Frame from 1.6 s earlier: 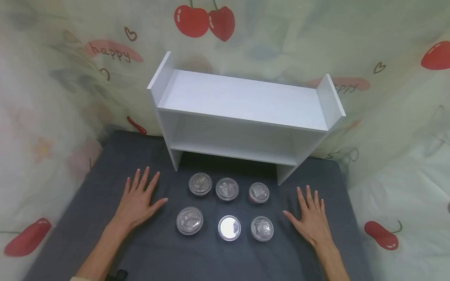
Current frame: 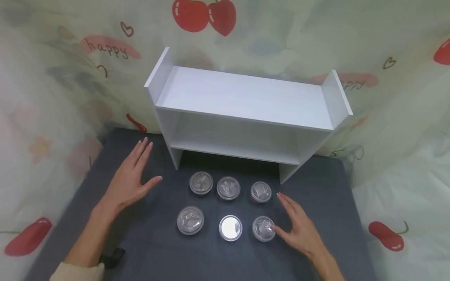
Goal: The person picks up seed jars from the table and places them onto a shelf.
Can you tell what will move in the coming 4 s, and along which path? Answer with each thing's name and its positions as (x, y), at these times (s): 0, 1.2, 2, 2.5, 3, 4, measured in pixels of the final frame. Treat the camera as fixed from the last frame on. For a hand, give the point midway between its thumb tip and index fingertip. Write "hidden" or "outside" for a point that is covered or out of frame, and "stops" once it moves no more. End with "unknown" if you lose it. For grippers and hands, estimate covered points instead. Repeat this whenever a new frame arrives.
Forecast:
clear plastic seed jar with red label: (264, 229) (264, 229) (263, 228) (261, 217) (256, 208) (243, 173)
left hand: (159, 161) (156, 119) (159, 102) (161, 90) (158, 78) (160, 74)
right hand: (273, 209) (261, 222) (259, 223) (258, 213) (253, 205) (242, 172)

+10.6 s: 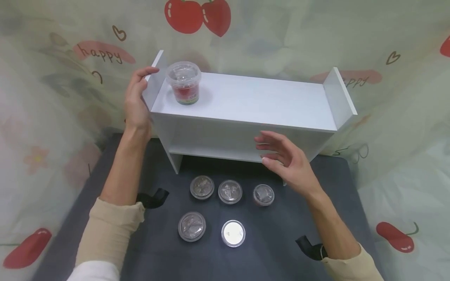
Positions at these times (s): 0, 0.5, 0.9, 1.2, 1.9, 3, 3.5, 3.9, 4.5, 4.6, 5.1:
right hand: (262, 148) (263, 164) (267, 172) (268, 176) (270, 184) (266, 192) (263, 192) (261, 190) (262, 190) stops

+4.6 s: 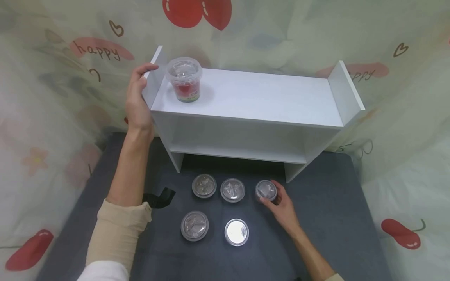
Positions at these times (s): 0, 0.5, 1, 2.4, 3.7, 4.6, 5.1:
clear plastic seed jar with red label: (266, 191) (268, 191) (269, 188) (272, 165) (270, 132) (262, 102) (258, 87)
right hand: (265, 188) (268, 186) (269, 184) (274, 162) (273, 127) (265, 95) (261, 81)

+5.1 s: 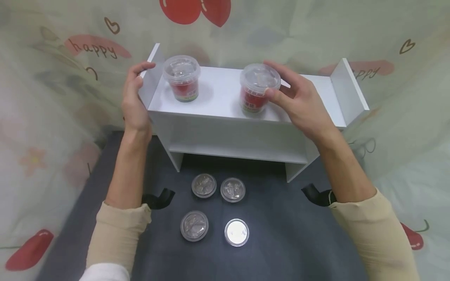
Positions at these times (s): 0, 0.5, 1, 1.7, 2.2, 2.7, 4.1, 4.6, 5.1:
clear plastic seed jar with red label: (258, 87) (252, 83) stops
right hand: (262, 80) (258, 75) (259, 75) (268, 81) (283, 103) (279, 136) (260, 185) (252, 198) (246, 210)

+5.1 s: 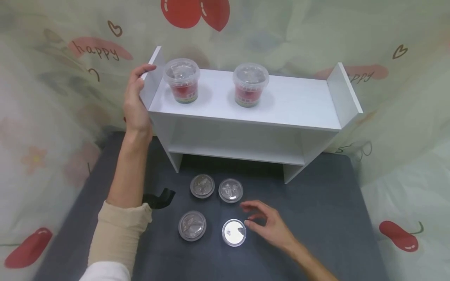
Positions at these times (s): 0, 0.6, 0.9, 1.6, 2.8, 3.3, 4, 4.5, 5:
clear plastic seed jar with red label: (234, 233) (234, 233) (234, 233) (233, 234) (238, 222) (242, 213) (250, 197) (256, 183) (263, 170)
right hand: (243, 211) (236, 223) (233, 226) (231, 228) (236, 218) (242, 210) (249, 194) (256, 180) (262, 167)

